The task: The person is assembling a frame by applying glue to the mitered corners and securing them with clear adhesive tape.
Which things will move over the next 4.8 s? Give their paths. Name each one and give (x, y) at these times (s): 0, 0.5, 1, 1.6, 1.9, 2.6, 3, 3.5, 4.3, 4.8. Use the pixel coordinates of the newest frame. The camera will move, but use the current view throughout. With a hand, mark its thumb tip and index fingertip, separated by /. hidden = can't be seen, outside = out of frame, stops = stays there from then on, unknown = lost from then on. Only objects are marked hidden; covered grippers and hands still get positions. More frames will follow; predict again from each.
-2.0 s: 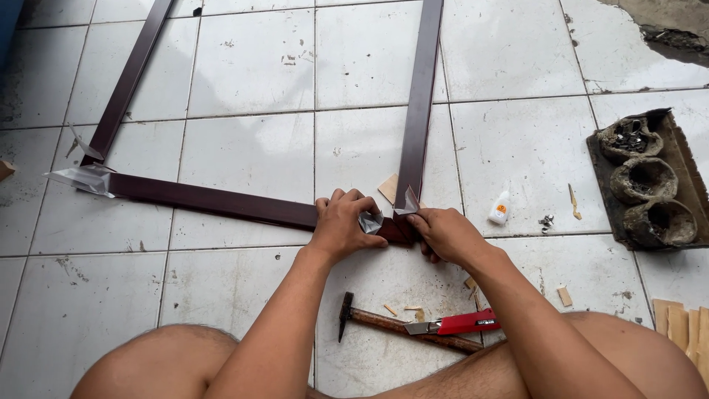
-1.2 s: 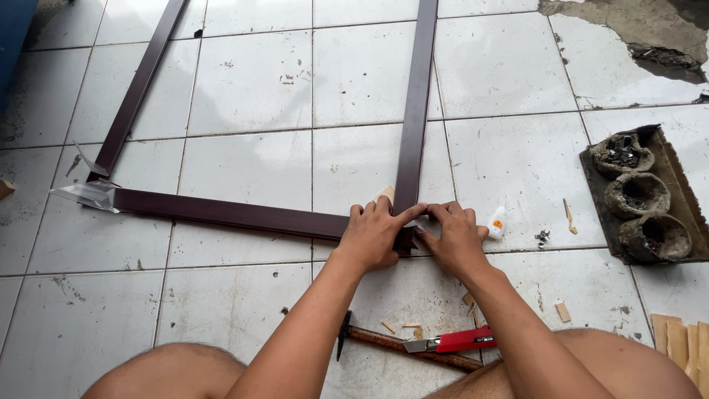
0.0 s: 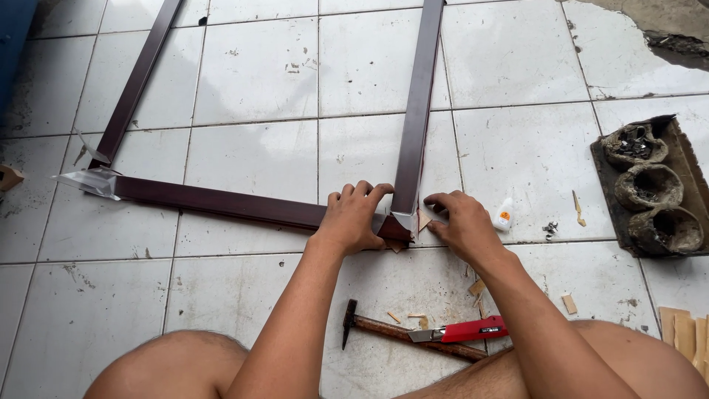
left hand: (381, 246)/(392, 190) (376, 249)/(378, 212) (380, 251)/(381, 213) (398, 244)/(395, 222) (397, 244)/(395, 220) (395, 247)/(397, 219) (397, 246)/(397, 220) (400, 244)/(396, 220) (403, 247)/(417, 211) (403, 244)/(421, 219)
right hand: (433, 225)/(429, 202) (421, 194)/(418, 198) (425, 195)/(425, 193) (418, 214)/(425, 239) (409, 217)/(427, 241) (422, 216)/(424, 243) (421, 214)/(426, 241) (421, 219)/(427, 241) (424, 234)/(424, 239) (413, 241)/(415, 264)

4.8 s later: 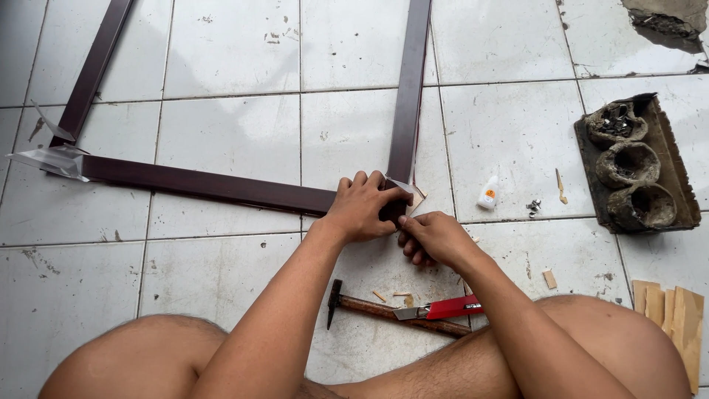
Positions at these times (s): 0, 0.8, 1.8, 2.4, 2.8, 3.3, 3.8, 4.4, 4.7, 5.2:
right hand: (400, 220)/(401, 244) (410, 226)/(402, 238) (423, 236)/(422, 242) (404, 217)/(398, 240) (403, 215)/(401, 239) (403, 207)/(398, 238) (400, 208)/(400, 240) (392, 212)/(399, 243) (412, 251)/(418, 252) (411, 244)/(417, 249)

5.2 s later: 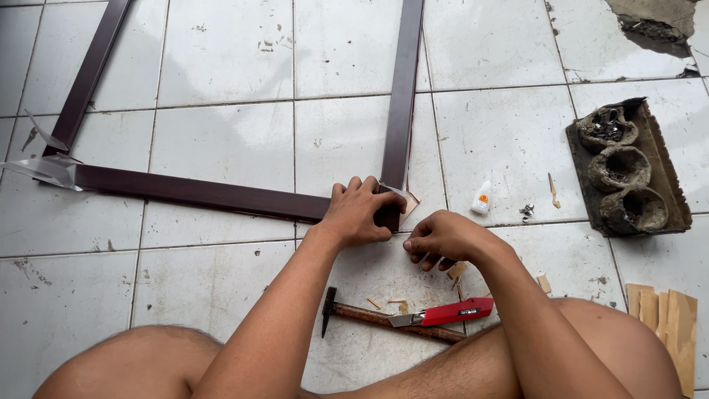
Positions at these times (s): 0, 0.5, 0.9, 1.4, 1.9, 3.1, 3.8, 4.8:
small white glue bottle: (482, 199) (482, 199) (485, 199) (439, 239) (421, 248) (421, 247) (486, 176) (486, 180)
right hand: (406, 250)/(412, 255) (512, 181)/(519, 192) (478, 198)/(493, 203) (429, 259)/(439, 243) (420, 259)/(431, 248) (415, 254)/(427, 245) (479, 183)/(494, 172) (402, 231)/(408, 227)

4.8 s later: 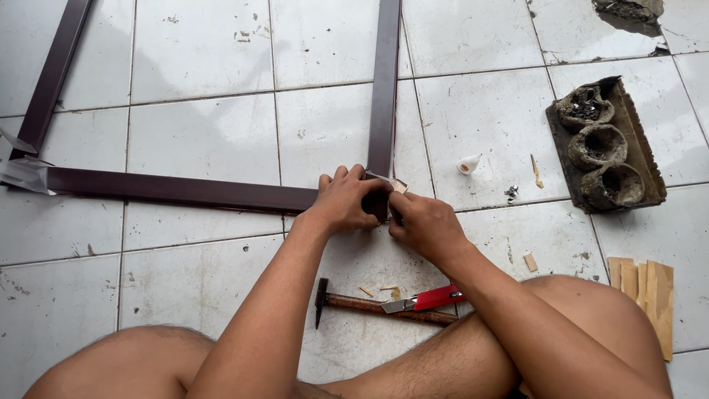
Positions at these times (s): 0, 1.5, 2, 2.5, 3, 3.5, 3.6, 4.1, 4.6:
dark maroon wooden frame: (211, 193) (225, 193) (223, 192) (224, 192) (221, 190) (221, 190) (221, 190) (209, 195) (206, 187)
small square plywood piece: (398, 187) (398, 187) (398, 187) (398, 187) (398, 187) (398, 187) (398, 187) (394, 199) (384, 201)
left hand: (374, 222)/(390, 189) (401, 228)/(390, 196) (401, 222)/(390, 195) (405, 230)/(394, 179) (374, 172)/(368, 164) (352, 169)/(341, 183) (339, 180)/(335, 182) (288, 175)/(241, 214) (279, 182)/(221, 203)
right hand: (391, 219)/(397, 214) (429, 168)/(445, 222) (424, 167)/(443, 222) (418, 155)/(433, 189) (428, 150)/(439, 190) (429, 158)/(431, 192) (425, 164)/(427, 196) (402, 199)/(401, 186) (395, 203)/(391, 197)

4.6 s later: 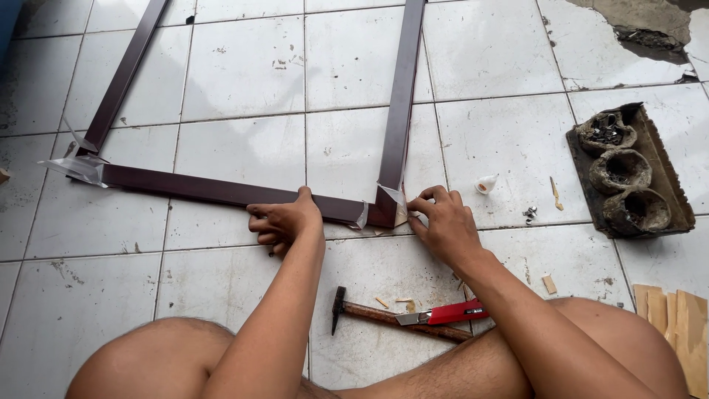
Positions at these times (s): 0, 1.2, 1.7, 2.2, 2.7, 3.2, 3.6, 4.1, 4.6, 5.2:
dark maroon wooden frame: (240, 195) (243, 202) (246, 208) (237, 189) (241, 196) stops
small square plywood piece: (402, 215) (378, 208) (377, 208) (398, 211) (388, 243) (395, 244) stops
left hand: (305, 193)/(253, 210) (314, 204)/(256, 218) (319, 211)/(261, 224) (303, 191)/(247, 202) (314, 202)/(256, 213) (368, 251)/(359, 207) (371, 240)/(359, 213) (373, 238)/(360, 212) (373, 240)/(355, 213) (380, 246)/(355, 213)
right hand: (412, 217)/(409, 211) (412, 216)/(411, 207) (424, 205)/(425, 201) (408, 216)/(403, 203) (419, 226)/(417, 231) (405, 229)/(417, 235) (395, 193)/(416, 212) (391, 191)/(411, 210) (390, 191)/(412, 211) (471, 191)/(517, 170)

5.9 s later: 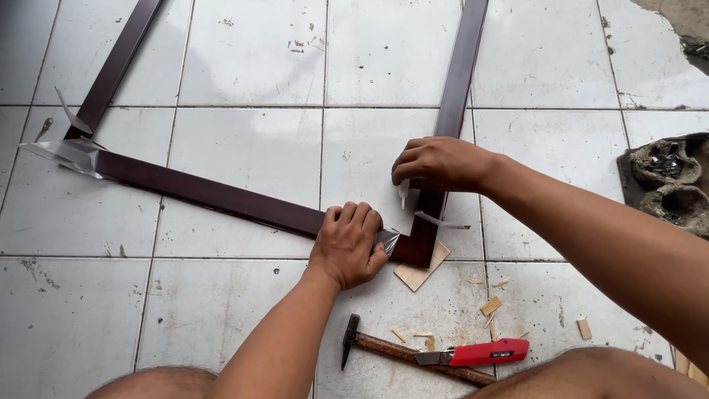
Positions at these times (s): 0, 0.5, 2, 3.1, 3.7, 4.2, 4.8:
small white glue bottle: (403, 187) (401, 216) (399, 221) (523, 173) stops
left hand: (380, 250)/(373, 233) (378, 253)/(372, 233) (378, 255)/(371, 234) (380, 250)/(377, 233) (380, 250)/(376, 235) (381, 248)/(377, 233) (404, 263)/(377, 232)
right hand: (412, 183)/(398, 184) (401, 198)/(399, 208) (403, 207)/(399, 215) (457, 187)/(457, 212) (438, 193)/(446, 210) (428, 189)/(445, 216) (421, 187)/(447, 218)

